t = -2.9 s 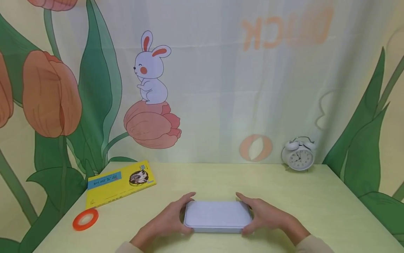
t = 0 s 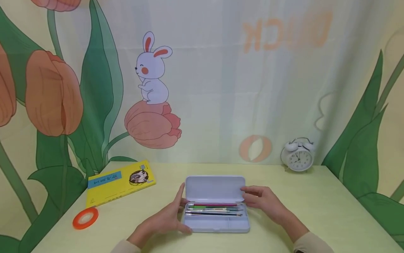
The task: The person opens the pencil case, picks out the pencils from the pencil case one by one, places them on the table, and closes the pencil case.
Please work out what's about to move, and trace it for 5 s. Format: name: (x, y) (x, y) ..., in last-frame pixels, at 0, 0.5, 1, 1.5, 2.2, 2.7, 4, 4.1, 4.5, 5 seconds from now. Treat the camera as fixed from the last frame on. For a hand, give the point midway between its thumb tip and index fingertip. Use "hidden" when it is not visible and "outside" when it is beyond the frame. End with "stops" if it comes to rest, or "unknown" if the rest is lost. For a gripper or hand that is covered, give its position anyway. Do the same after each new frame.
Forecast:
left hand: (189, 198) (192, 199) (192, 200) (192, 203) (194, 206) stops
right hand: (239, 187) (237, 198) (238, 199) (238, 204) (238, 205) (238, 205) (221, 205) (220, 203) (219, 200) (217, 201)

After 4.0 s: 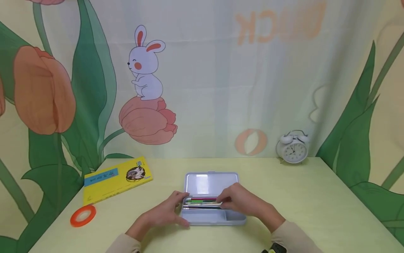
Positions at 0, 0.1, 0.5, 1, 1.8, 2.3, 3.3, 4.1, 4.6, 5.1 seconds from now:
red pencil with eraser: (210, 199) (210, 199) (210, 199) (211, 198) (211, 200) (212, 198) (218, 190) (256, 185) (270, 186) (274, 195)
right hand: (218, 199) (217, 197) (215, 194) (214, 196) (216, 193) (218, 192) (224, 187) (256, 183) (266, 183) (270, 190)

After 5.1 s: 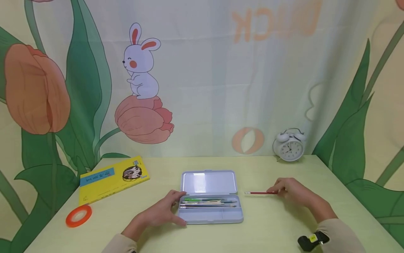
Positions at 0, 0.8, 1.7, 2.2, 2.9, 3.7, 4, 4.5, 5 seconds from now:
right hand: (267, 188) (265, 190) (259, 182) (234, 195) (219, 196) (216, 199) stops

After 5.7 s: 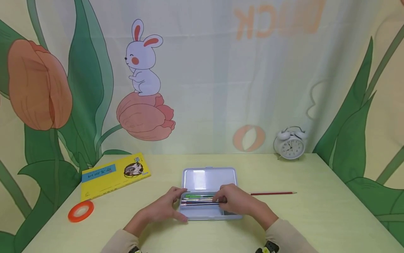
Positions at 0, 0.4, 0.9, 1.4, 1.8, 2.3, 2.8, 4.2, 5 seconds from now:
dark blue pencil with eraser: (209, 202) (210, 204) (218, 200) (223, 190) (237, 191) (274, 194) (279, 202) (274, 201) (272, 196)
right hand: (216, 198) (217, 198) (223, 192) (227, 187) (240, 187) (273, 192) (279, 198) (272, 196) (270, 192)

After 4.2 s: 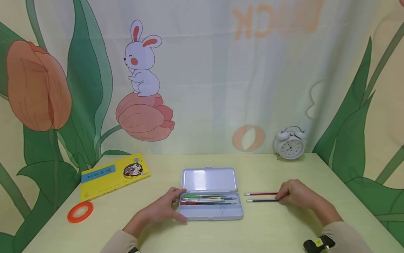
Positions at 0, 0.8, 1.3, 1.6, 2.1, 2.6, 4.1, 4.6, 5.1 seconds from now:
right hand: (272, 196) (270, 192) (270, 191) (270, 190) (266, 188) (246, 189) (219, 196) (219, 194) (222, 190)

